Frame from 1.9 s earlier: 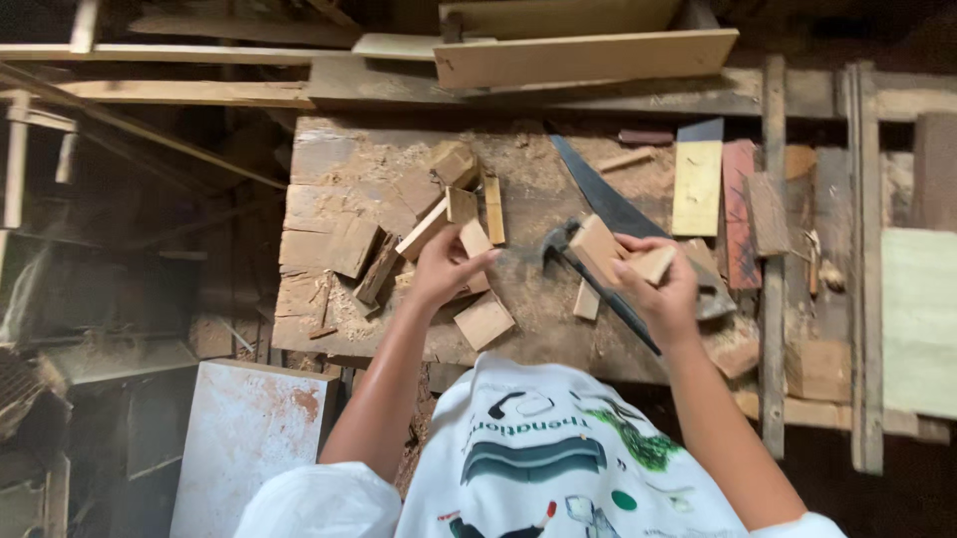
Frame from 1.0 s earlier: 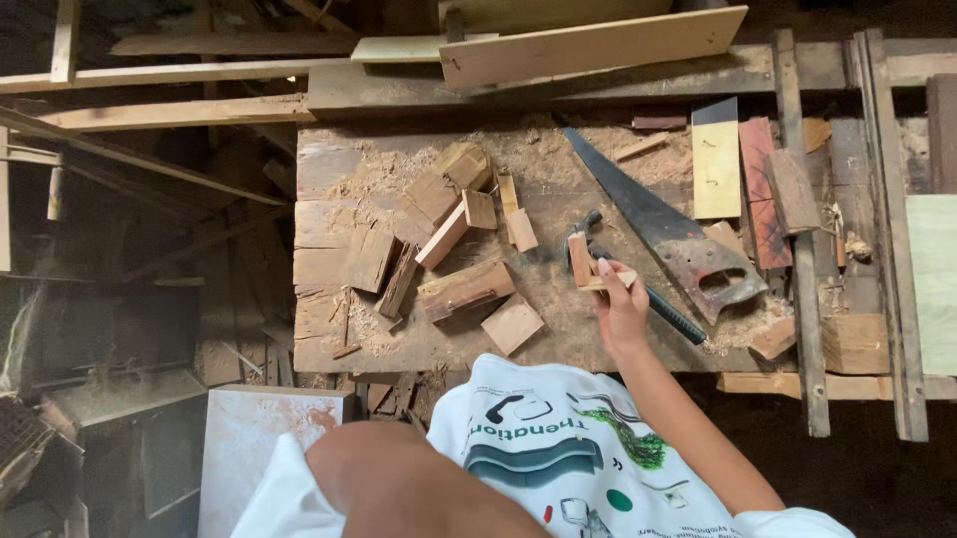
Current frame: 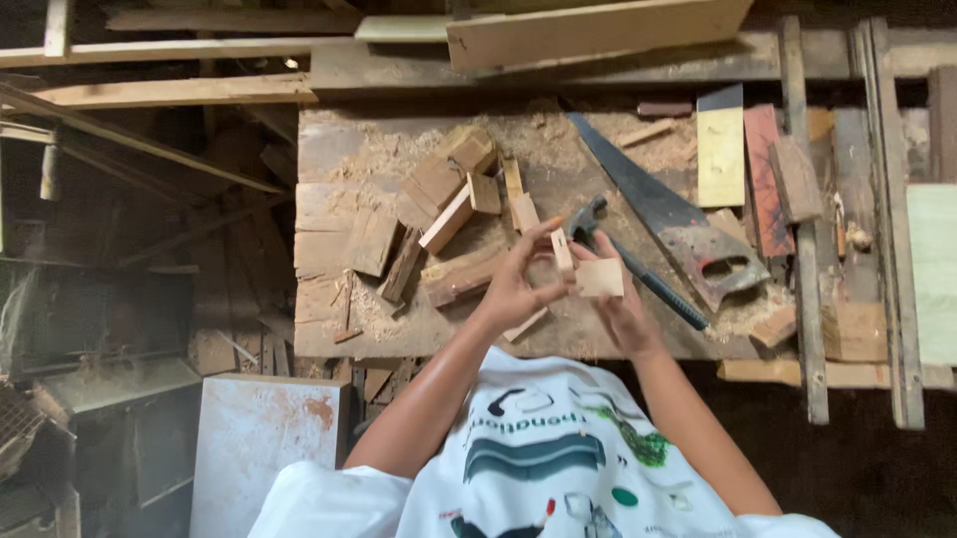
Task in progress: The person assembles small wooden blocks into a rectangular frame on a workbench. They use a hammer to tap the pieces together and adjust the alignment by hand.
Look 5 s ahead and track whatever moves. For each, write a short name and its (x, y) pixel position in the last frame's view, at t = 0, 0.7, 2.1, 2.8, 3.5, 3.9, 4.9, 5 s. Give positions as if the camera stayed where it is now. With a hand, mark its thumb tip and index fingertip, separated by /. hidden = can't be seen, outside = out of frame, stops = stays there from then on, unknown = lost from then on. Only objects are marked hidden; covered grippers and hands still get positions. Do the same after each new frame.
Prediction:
claw hammer with black handle: (634, 265) (634, 265) (634, 265) (634, 265) (634, 265) (634, 265) (633, 235) (643, 233)
L-shaped pair of nailed wooden blocks: (582, 269) (566, 271) (566, 273) (575, 270) (571, 270) (576, 267) (555, 257) (560, 249)
left hand: (576, 291)/(559, 219) (542, 285)/(581, 253) (550, 272)/(546, 255) (555, 278)/(548, 249) (563, 286)/(561, 257) (566, 277)/(564, 256) (537, 250)/(523, 235) (540, 251)/(526, 232)
right hand: (608, 292)/(599, 248) (614, 288)/(634, 276) (582, 280)/(588, 263) (595, 276)/(598, 259) (594, 282)/(602, 260) (597, 269)/(602, 250) (642, 274)/(658, 269) (641, 270)/(653, 281)

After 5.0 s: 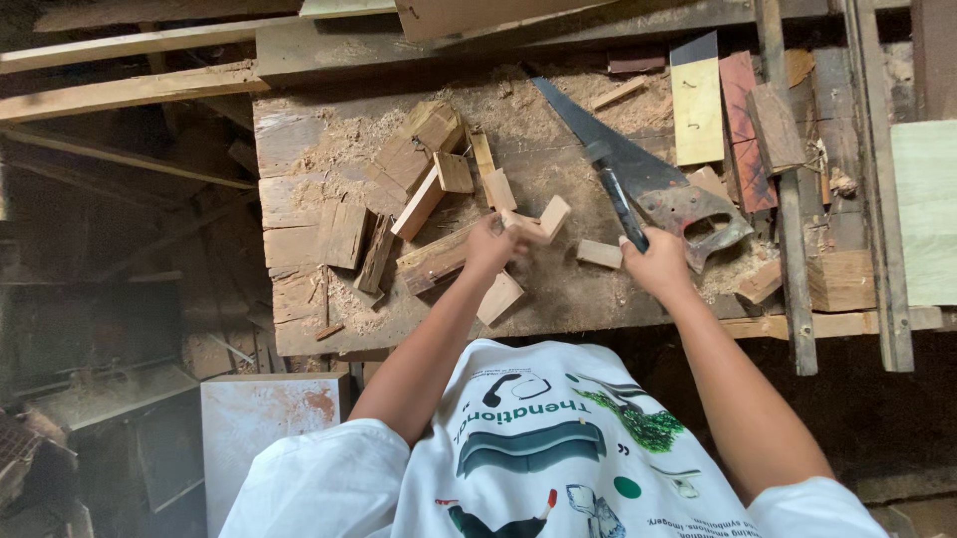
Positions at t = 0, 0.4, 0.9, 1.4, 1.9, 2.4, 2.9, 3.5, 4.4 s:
claw hammer with black handle: (618, 202) (608, 242) (611, 245) (615, 220) (615, 213) (621, 216) (621, 227) (595, 253) (653, 234)
L-shaped pair of nailed wooden blocks: (538, 224) (545, 210) (560, 216) (564, 219) stops
left hand: (517, 229)/(503, 210) (536, 229)/(526, 187) (544, 238)/(540, 235) (545, 241)/(546, 236) (545, 247)/(548, 241) (545, 250)/(551, 237) (542, 255)/(547, 242) stops
right hand: (622, 239)/(635, 249) (610, 276)/(620, 303) (615, 280)/(626, 303) (615, 269)/(624, 286) (609, 265)/(619, 283) (611, 273)/(620, 285) (611, 282)/(618, 293) (597, 275)/(607, 288) (623, 278)/(634, 272)

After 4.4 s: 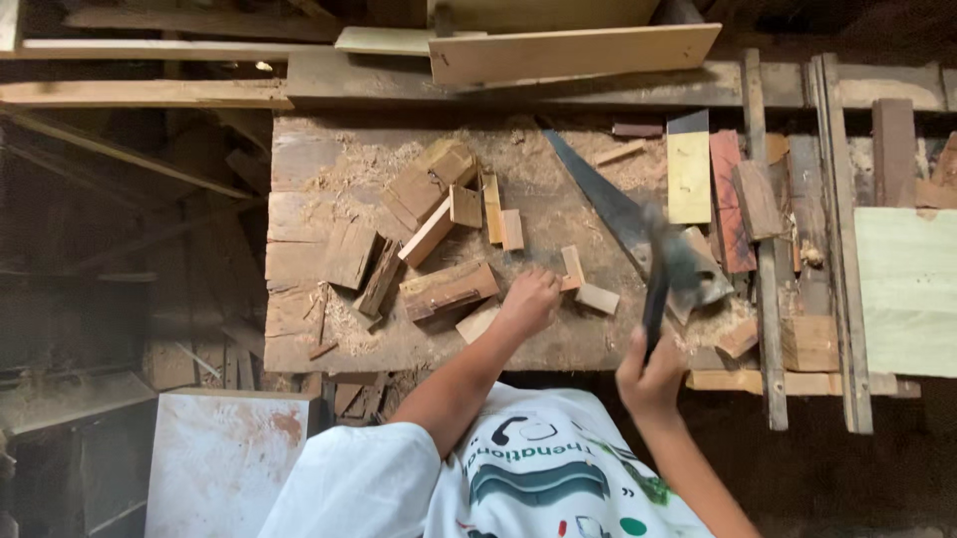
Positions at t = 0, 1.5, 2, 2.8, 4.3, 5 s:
claw hammer with black handle: (656, 291) (659, 235) (650, 229) (662, 238) stops
L-shaped pair of nailed wooden blocks: (571, 273) (561, 257) (550, 256) (568, 275) (558, 289) (557, 286)
small rectangular wooden block: (597, 299) (597, 299) (597, 299) (600, 295) (610, 267) (580, 286)
left hand: (552, 303)/(558, 287) (542, 288)/(549, 266) (524, 285)/(523, 241) (569, 301)/(555, 253) (540, 292)/(537, 269) (565, 314)/(558, 281)
right hand: (630, 330)/(638, 326) (642, 279)/(652, 293) (653, 254)/(674, 238) (595, 313)/(595, 298) (608, 283)/(611, 269) (580, 293)/(580, 279)

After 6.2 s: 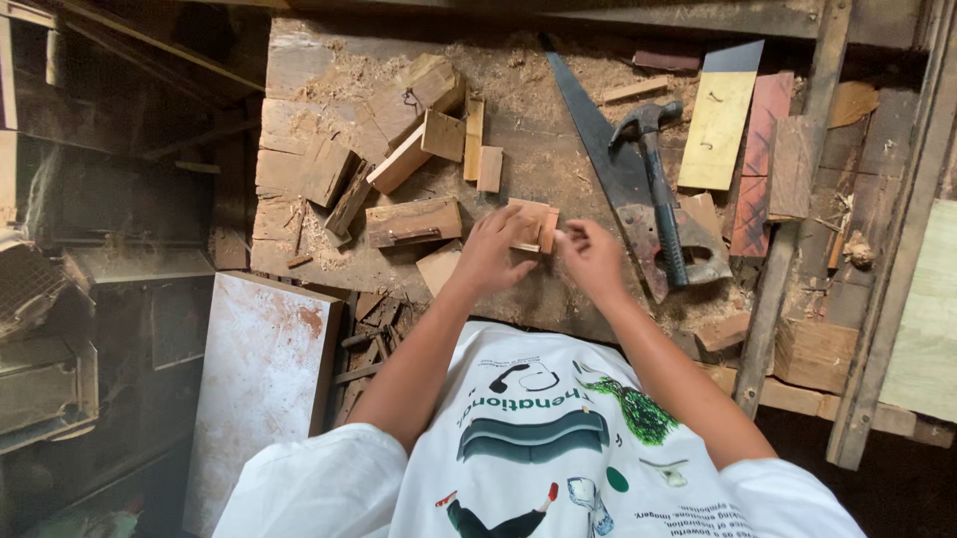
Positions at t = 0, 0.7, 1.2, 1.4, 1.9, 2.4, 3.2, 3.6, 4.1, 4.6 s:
claw hammer with black handle: (659, 191) (653, 173) (639, 221) (624, 224) (608, 255) (605, 239) (594, 203) (571, 224) (565, 240) (537, 230)
L-shaped pair of nailed wooden blocks: (528, 224) (521, 228) (536, 218) (523, 230) (538, 234) (544, 223) (532, 203) (528, 208) (552, 228) (558, 218)
small rectangular wooden block: (549, 232) (546, 233) (556, 229) (537, 232) (541, 286) (541, 286) (541, 286) (541, 286) (541, 286) hidden
left hand: (530, 266)/(529, 226) (521, 267)/(491, 237) (548, 241)/(512, 199) (525, 260)/(521, 193) (553, 255)/(527, 202) (546, 246)/(536, 200) (545, 230)/(523, 180) (543, 230)/(521, 184) (561, 260)/(556, 212) (584, 241)/(569, 189)
right hand: (559, 236)/(569, 226) (655, 234)/(674, 218) (641, 270)/(656, 264) (640, 277)/(655, 259) (630, 307)/(638, 279) (638, 306)/(640, 275) (617, 280)/(622, 240) (604, 291)/(602, 256) (577, 283)/(587, 264) (523, 214)/(535, 230)

